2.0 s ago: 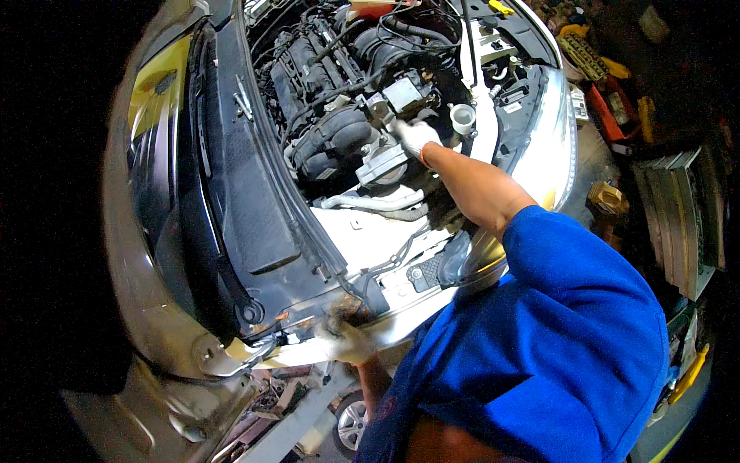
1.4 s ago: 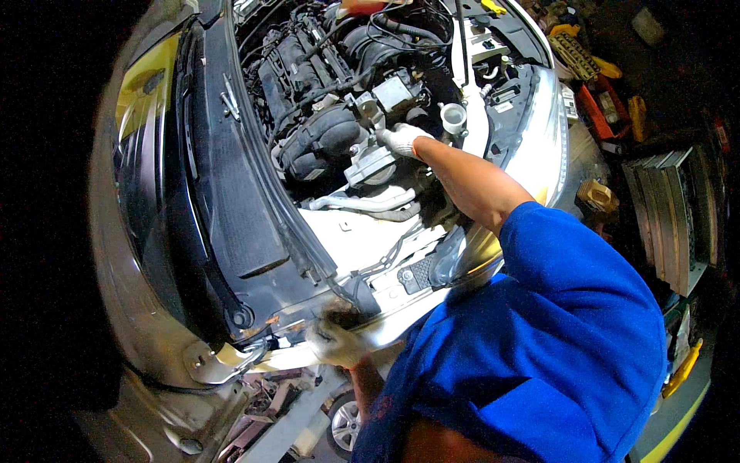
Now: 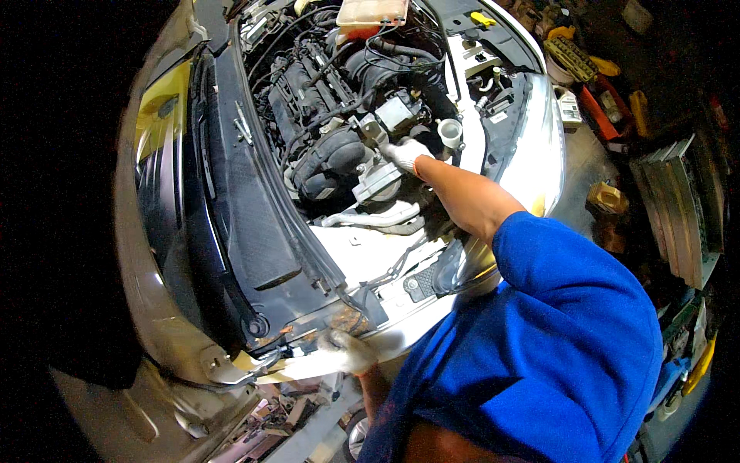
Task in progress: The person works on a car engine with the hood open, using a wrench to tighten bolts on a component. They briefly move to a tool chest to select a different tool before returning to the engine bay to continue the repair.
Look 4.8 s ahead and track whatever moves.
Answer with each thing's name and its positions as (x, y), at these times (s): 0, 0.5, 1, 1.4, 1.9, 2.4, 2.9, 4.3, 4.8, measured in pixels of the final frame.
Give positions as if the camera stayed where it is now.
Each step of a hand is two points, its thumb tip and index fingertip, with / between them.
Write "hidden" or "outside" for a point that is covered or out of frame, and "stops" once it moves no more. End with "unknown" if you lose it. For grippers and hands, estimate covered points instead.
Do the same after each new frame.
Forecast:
metal wrench: (386, 148) (385, 149) (400, 140) (448, 120) (435, 124) (434, 123) stops
right hand: (385, 140)/(402, 145) (380, 147)/(399, 147) (393, 136)/(405, 142) (408, 142)/(427, 135) (419, 116)/(420, 131) (413, 109)/(415, 131) (410, 119)/(417, 130) (418, 114)/(424, 130) (399, 124)/(410, 134)

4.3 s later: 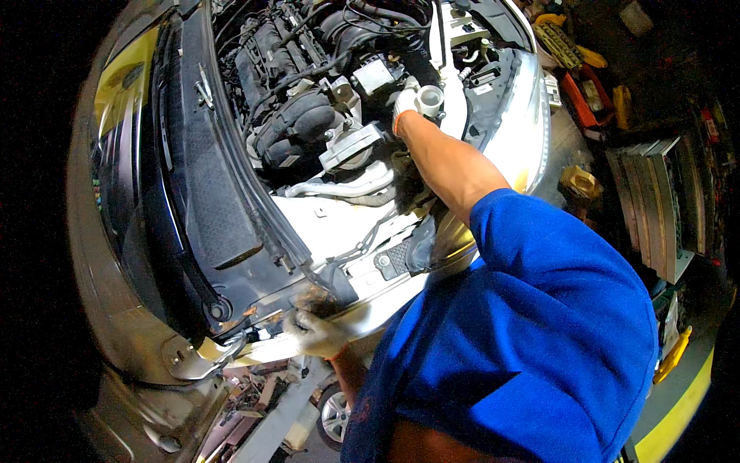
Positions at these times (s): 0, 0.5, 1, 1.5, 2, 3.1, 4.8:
metal wrench: (404, 96) (400, 95) (362, 112) (356, 118) (355, 119) (367, 111) (397, 96)
right hand: (390, 84)/(395, 101) (369, 93)/(379, 104) (367, 100)/(377, 109) (352, 112)/(371, 113) (352, 114)/(373, 110) (364, 101)/(381, 106) (387, 85)/(389, 98)

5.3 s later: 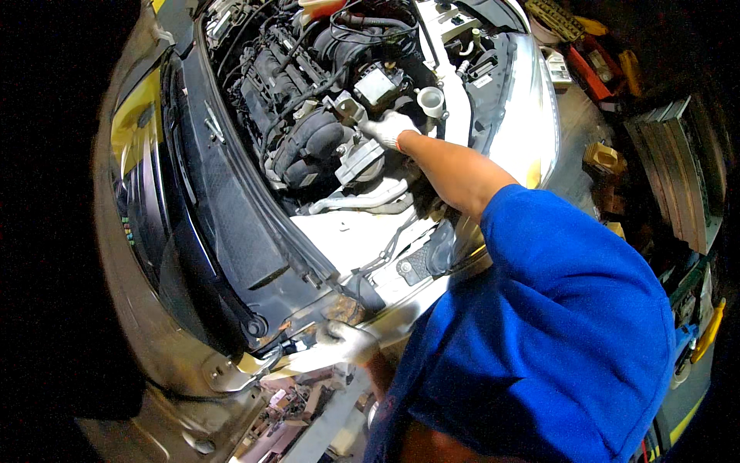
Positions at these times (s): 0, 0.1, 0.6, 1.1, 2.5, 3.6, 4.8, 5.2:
metal wrench: (369, 126) (379, 118) (403, 99) (375, 130) (413, 101) (400, 102) (412, 95) (393, 103)
right hand: (362, 121)/(385, 125) (374, 106)/(391, 116) (396, 85)/(404, 99) (363, 128)/(384, 120) (401, 86)/(400, 98) (396, 95)/(402, 103) (399, 83)/(412, 98) (382, 94)/(398, 104)

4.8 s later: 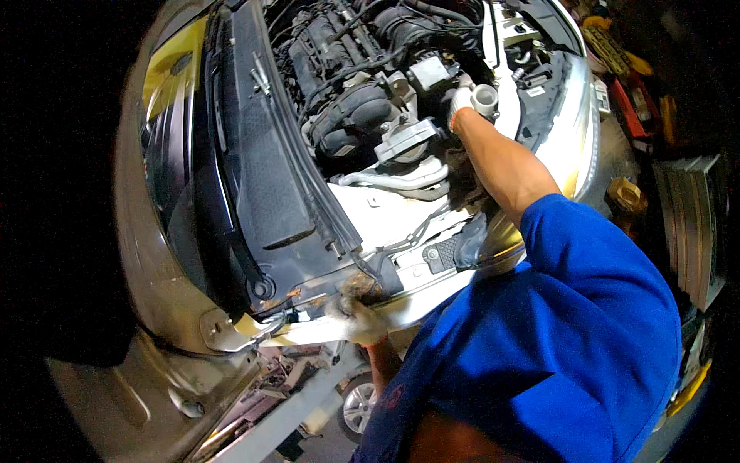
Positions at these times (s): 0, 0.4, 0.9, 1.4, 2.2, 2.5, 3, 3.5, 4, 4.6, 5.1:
metal wrench: (458, 91) (438, 95) (415, 112) (410, 116) (410, 116) (450, 90) (410, 115) (407, 118) (408, 111) (406, 117) (431, 97)
right hand: (448, 77)/(456, 94) (430, 84)/(442, 98) (414, 100)/(431, 107) (404, 109)/(425, 111) (400, 114)/(422, 112) (444, 78)/(454, 95) (406, 105)/(424, 109) (401, 111)/(420, 116) (406, 104)/(424, 109) (401, 109)/(422, 112) (428, 85)/(439, 98)

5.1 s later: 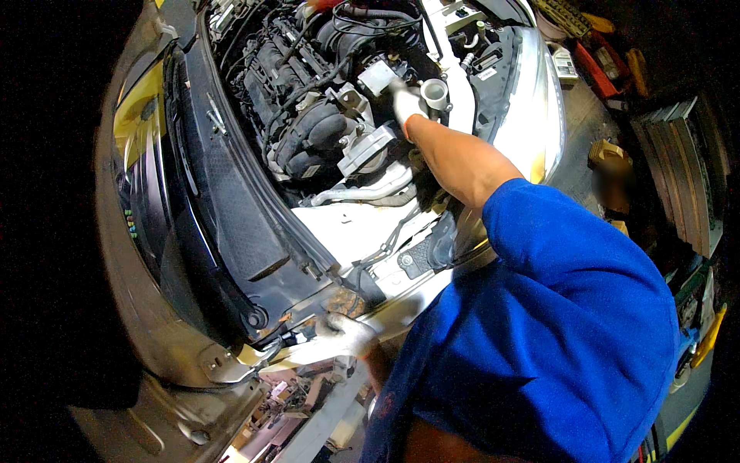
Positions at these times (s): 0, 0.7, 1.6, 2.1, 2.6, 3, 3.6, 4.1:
metal wrench: (399, 93) (379, 106) (380, 108) (379, 115) (378, 116) (387, 104) (378, 115) (403, 93)
right hand: (393, 81)/(408, 92) (373, 101)/(397, 104) (380, 99)/(398, 102) (374, 109)/(394, 104) (370, 114)/(391, 111) (389, 93)/(402, 99) (372, 114)/(394, 112) (398, 91)/(412, 91)

